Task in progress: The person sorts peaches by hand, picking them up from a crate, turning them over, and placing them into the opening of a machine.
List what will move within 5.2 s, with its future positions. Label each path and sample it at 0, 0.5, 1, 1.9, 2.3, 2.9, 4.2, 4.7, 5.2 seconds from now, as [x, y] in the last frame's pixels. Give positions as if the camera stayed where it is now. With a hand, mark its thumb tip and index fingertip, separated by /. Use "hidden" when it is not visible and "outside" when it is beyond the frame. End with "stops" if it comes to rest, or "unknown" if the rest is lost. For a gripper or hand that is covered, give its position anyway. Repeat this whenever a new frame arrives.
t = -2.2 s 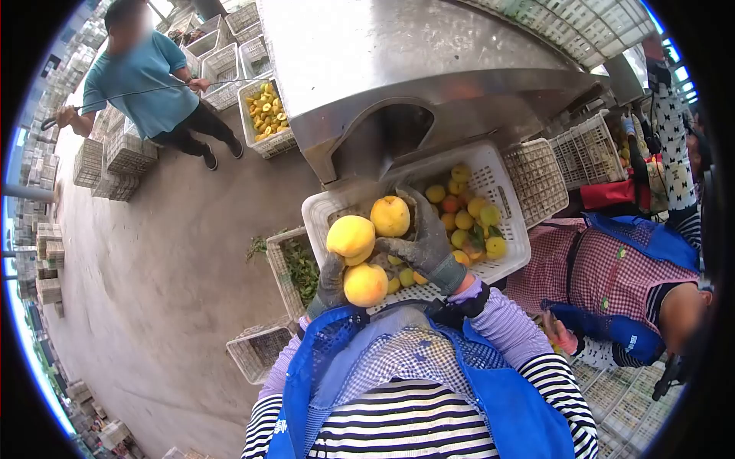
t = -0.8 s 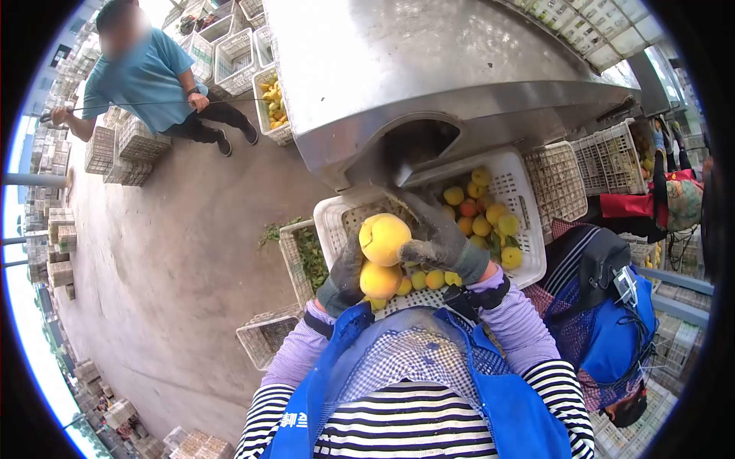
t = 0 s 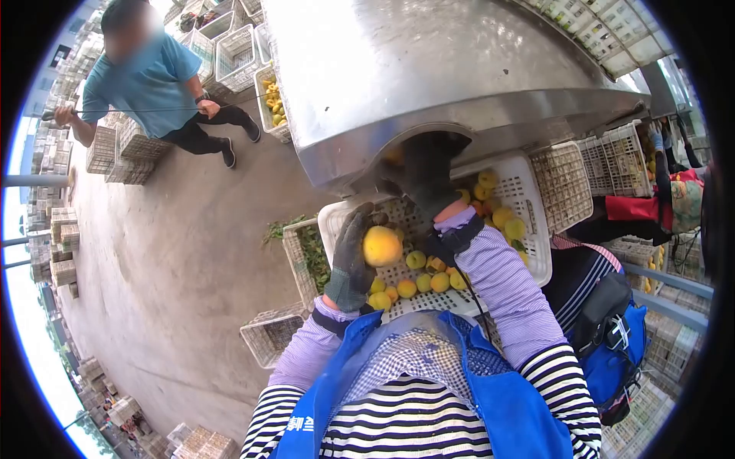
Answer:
yellow-orange peach: [382, 247] [395, 235] [404, 191] hidden hidden hidden hidden hidden hidden
green peach: hidden hidden hidden [414, 248] [415, 192] hidden hidden hidden hidden
yellow peach: hidden hidden hidden [394, 241] [395, 225] [378, 226] hidden hidden hidden
red-orange peach: hidden hidden hidden hidden hidden hidden hidden [453, 228] [429, 179]
left hand: [363, 222]/[370, 206] [368, 230]/[381, 206] [377, 221]/[381, 207] [399, 223]/[398, 224] [390, 192]/[399, 191] [365, 211]/[379, 198] [429, 236]/[424, 227] [423, 236]/[427, 235] [411, 184]/[415, 166]
right hand: [380, 169]/[400, 136] [390, 257]/[405, 203] [394, 210]/[422, 166] [410, 245]/[410, 239] [407, 223]/[429, 177] [379, 164]/[399, 131] [434, 195]/[437, 183] [449, 237]/[444, 216] [417, 207]/[439, 156]

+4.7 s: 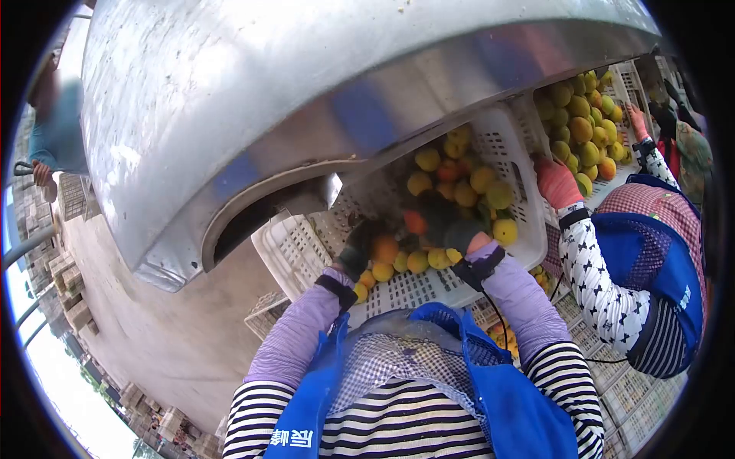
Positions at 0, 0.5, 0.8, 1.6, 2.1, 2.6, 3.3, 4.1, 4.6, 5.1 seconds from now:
red-orange peach: [415, 220] [334, 238] [308, 182] hidden hidden hidden hidden hidden hidden hidden
yellow-orange peach: [385, 248] [345, 284] [341, 261] [349, 238] [332, 173] [300, 183] [262, 196] stops
yellow peach: hidden hidden hidden hidden hidden hidden [403, 264] [362, 289] [366, 315] [307, 266]
left hand: [382, 230]/[388, 224] [306, 260]/[315, 216] [295, 245]/[311, 219] [295, 257]/[314, 220] [271, 263]/[272, 226] [421, 260]/[414, 233] [364, 256]/[373, 248] [291, 258]/[258, 215] [308, 254]/[276, 224] [324, 314]/[303, 288]
right hand: [411, 232]/[403, 206] [325, 278]/[344, 199] [309, 195]/[314, 149] [339, 290]/[319, 214] [297, 220]/[308, 163] [438, 218]/[434, 207] [416, 281]/[395, 251] [351, 321]/[377, 258] [367, 340]/[379, 276] [312, 290]/[322, 227]

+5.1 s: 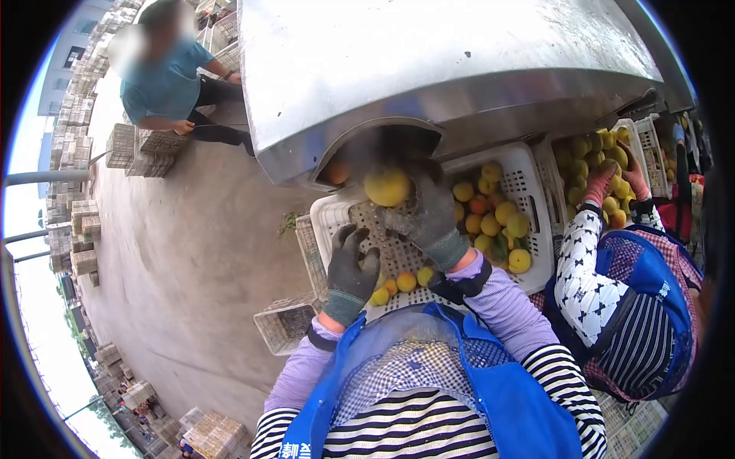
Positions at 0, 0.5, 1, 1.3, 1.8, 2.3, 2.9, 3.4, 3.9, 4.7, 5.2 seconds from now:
yellow-orange peach: [336, 172] [336, 172] [336, 172] [348, 188] [374, 224] [370, 172] hidden hidden hidden hidden hidden
yellow peach: [387, 185] [370, 167] hidden hidden hidden hidden hidden hidden hidden hidden hidden
yellow-green peach: [374, 273] [377, 270] [356, 272] [359, 275] [363, 272] [355, 243] [354, 231] [370, 223] hidden hidden hidden
blemished yellow peach: hidden hidden hidden hidden hidden [362, 289] [362, 289] [362, 289] [362, 289] [388, 280] [397, 277]
left hand: [373, 251]/[363, 227] [367, 240]/[358, 214] [343, 243]/[337, 223] [344, 247]/[341, 229] [341, 237]/[348, 215] [332, 216]/[332, 197] [332, 215]/[343, 200] [373, 236]/[343, 206] [344, 217]/[330, 201] [399, 269]/[384, 264] [403, 258]/[400, 251]
right hand: [382, 207]/[404, 159] [370, 184]/[383, 153] [351, 170]/[360, 144] [332, 167]/[335, 157] [355, 257]/[368, 191] [354, 184]/[375, 153] [355, 146]/[362, 127] [358, 248]/[383, 198] [359, 161]/[369, 130] [431, 229]/[440, 219] [440, 213]/[434, 207]

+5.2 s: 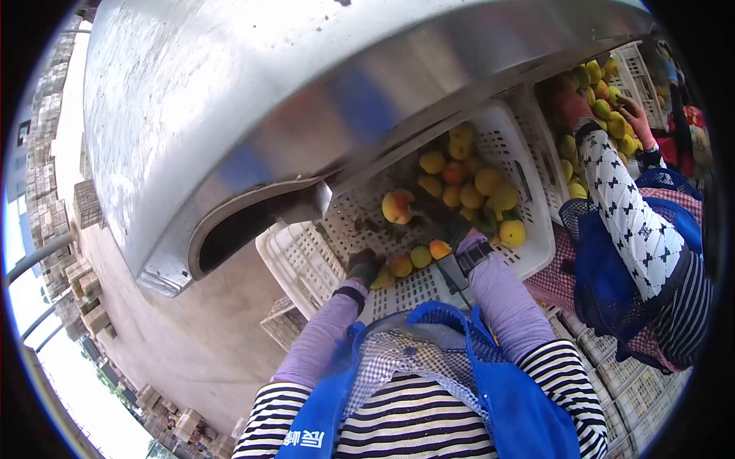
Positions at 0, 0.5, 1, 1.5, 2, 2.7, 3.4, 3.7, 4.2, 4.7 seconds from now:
red-blushed yellow peach: [397, 207] [350, 279] [288, 229] hidden hidden hidden hidden hidden hidden hidden
blemished yellow peach: [381, 277] [343, 295] [296, 282] [293, 273] hidden hidden hidden hidden hidden hidden
pale green peach: hidden hidden hidden [379, 325] [379, 325] [381, 318] [383, 312] [341, 386] hidden hidden
red-blushed yellow peach: hidden hidden hidden hidden hidden hidden hidden [337, 299] [276, 323] [269, 338]
yellow peach: hidden hidden hidden hidden hidden hidden hidden [320, 316] [281, 352] [289, 368]
left hand: [381, 262]/[377, 254] [319, 289]/[335, 266] [263, 285]/[271, 254] [254, 286]/[263, 260] [268, 278]/[283, 252] [373, 226]/[366, 211] [383, 274]/[377, 252] [342, 317]/[333, 283] [267, 347]/[274, 303] [263, 358]/[265, 302]
right hand: [409, 217]/[401, 206] [354, 304]/[361, 251] [294, 252]/[288, 207] [268, 223]/[280, 169] [263, 218]/[257, 176] [404, 257]/[403, 237] [391, 299]/[397, 252] [355, 335]/[381, 286] [264, 229]/[265, 195] [276, 368]/[262, 322]

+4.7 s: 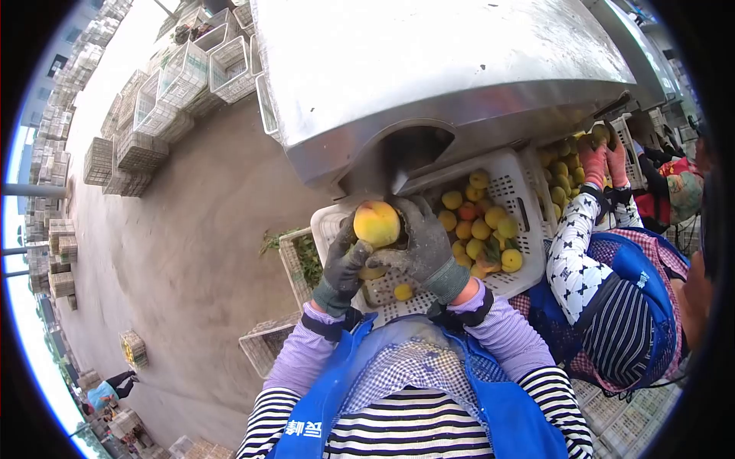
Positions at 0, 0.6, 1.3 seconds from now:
yellow peach: [372, 270] [367, 232] [403, 238]
left hand: [365, 241]/[368, 210] [341, 214]/[359, 200] [378, 215]/[380, 189]
right hand: [372, 255]/[390, 196] [375, 170]/[391, 143] [406, 258]/[398, 208]

